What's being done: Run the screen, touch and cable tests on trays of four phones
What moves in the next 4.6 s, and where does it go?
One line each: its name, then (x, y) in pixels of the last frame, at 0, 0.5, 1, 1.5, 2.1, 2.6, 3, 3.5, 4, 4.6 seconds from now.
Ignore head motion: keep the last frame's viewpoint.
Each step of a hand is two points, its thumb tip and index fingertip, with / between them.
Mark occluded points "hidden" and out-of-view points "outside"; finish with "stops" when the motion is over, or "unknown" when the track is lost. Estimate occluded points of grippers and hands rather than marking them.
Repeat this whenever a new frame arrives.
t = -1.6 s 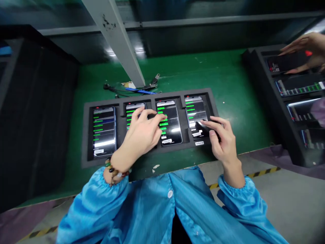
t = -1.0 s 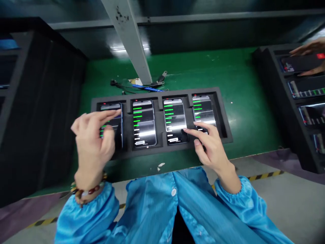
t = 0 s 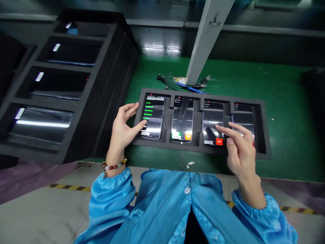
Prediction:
left hand: (147, 123)/(135, 107) (148, 124)/(136, 106) (145, 107)/(141, 94) (140, 107)/(139, 97) (139, 108)/(138, 96) (143, 111)/(144, 106) (145, 113)/(149, 112) (143, 114)/(147, 110) (143, 114)/(148, 111) (143, 119)/(150, 117)
right hand: (229, 139)/(219, 128) (273, 137)/(262, 124) (260, 128)/(258, 116) (266, 127)/(259, 117) (265, 126)/(258, 117) (265, 134)/(252, 125) (263, 134)/(252, 126) (264, 137)/(251, 133) (224, 138)/(212, 129) (205, 135)/(192, 126)

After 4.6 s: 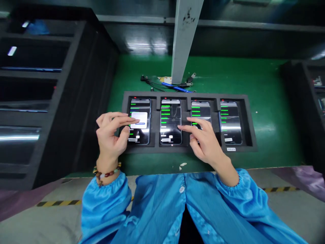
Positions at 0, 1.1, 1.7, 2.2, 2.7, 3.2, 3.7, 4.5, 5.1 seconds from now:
left hand: (128, 126)/(135, 122) (129, 123)/(137, 120) (165, 126)/(171, 117) (160, 118)/(161, 106) (121, 120)/(119, 105) (125, 121)/(120, 108) (127, 122)/(121, 109) (131, 124)/(121, 110) (134, 128)/(122, 109)
right hand: (193, 136)/(180, 128) (215, 131)/(203, 125) (254, 132)/(241, 123) (247, 138)/(235, 129) (246, 138)/(235, 129) (214, 141)/(202, 130) (188, 136)/(175, 127) (191, 136)/(179, 127) (214, 132)/(205, 122)

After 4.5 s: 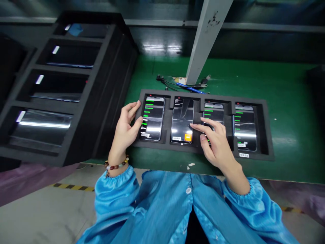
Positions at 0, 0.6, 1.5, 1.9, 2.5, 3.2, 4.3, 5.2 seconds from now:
right hand: (203, 136)/(191, 126) (228, 134)/(219, 123) (204, 142)/(191, 133) (247, 135)/(242, 122) (261, 138)/(250, 129) (250, 143)/(240, 137) (252, 137)/(245, 126) (196, 136)/(185, 128)

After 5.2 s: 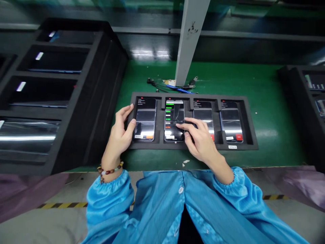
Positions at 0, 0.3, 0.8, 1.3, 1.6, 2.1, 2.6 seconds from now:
black foam tray with four phones: (189, 121) (189, 121) (189, 121) (189, 121) (189, 121) (188, 121) (209, 133)
left hand: (136, 121)/(131, 107) (135, 121)/(130, 107) (135, 122)/(130, 107) (135, 121)/(130, 107) (135, 122)/(129, 107) (131, 113)/(128, 108) (144, 111)/(139, 126)
right hand: (188, 133)/(177, 126) (189, 132)/(179, 125) (191, 136)/(180, 132) (189, 136)/(178, 130) (188, 136)/(176, 129) (258, 122)/(255, 114) outside/(277, 123)

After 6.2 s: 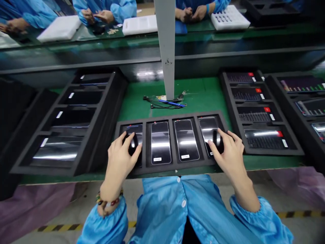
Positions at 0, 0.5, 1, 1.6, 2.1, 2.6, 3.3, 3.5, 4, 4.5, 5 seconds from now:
smartphone with white label: (132, 142) (134, 143) (132, 147) (131, 152) (130, 150) stops
smartphone with white label: (161, 142) (161, 142) (161, 142) (161, 142) (161, 141) (159, 151) stops
smartphone with white label: (186, 140) (186, 140) (186, 140) (186, 139) (184, 137) (190, 150) (190, 151) (190, 151) (190, 151) (187, 149) (184, 152)
smartphone with white label: (211, 136) (210, 135) (211, 133) (218, 144) (218, 144) (218, 144) (218, 144) (212, 141) (215, 143) stops
left hand: (139, 145)/(133, 135) (140, 137)/(134, 126) (136, 134)/(126, 126) (140, 143)/(131, 133) (161, 139)/(155, 128) (153, 147)/(149, 138) (150, 147)/(149, 137) (168, 147)/(166, 135) (167, 143)/(166, 133) (139, 146)/(134, 137) (140, 144)/(136, 138)
right hand: (210, 142)/(217, 130) (205, 138)/(212, 127) (215, 132)/(218, 122) (185, 149)/(187, 136) (188, 144)/(186, 131) (198, 154)/(197, 144) (175, 121)/(178, 114) (206, 144)/(213, 129) (209, 146)/(218, 133) (183, 159)/(191, 135) (179, 160)/(192, 135)

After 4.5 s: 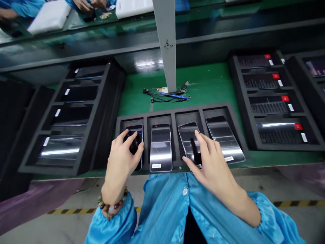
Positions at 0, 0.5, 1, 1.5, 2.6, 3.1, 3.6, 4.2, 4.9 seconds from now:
left hand: (140, 142)/(135, 133) (141, 141)/(137, 134) (142, 141)/(138, 132) (142, 140)/(137, 133) (125, 145)/(121, 135) (141, 140)/(138, 132) (123, 155)/(127, 149) (142, 144)/(145, 135) (138, 140)/(140, 131)
right hand: (187, 156)/(196, 131) (183, 157)/(198, 131) (188, 157)/(197, 134) (247, 149)/(249, 134) (245, 153)/(237, 139) (243, 151)/(234, 137) (248, 156)/(236, 145) (225, 132)/(216, 122) (154, 95)/(154, 95)

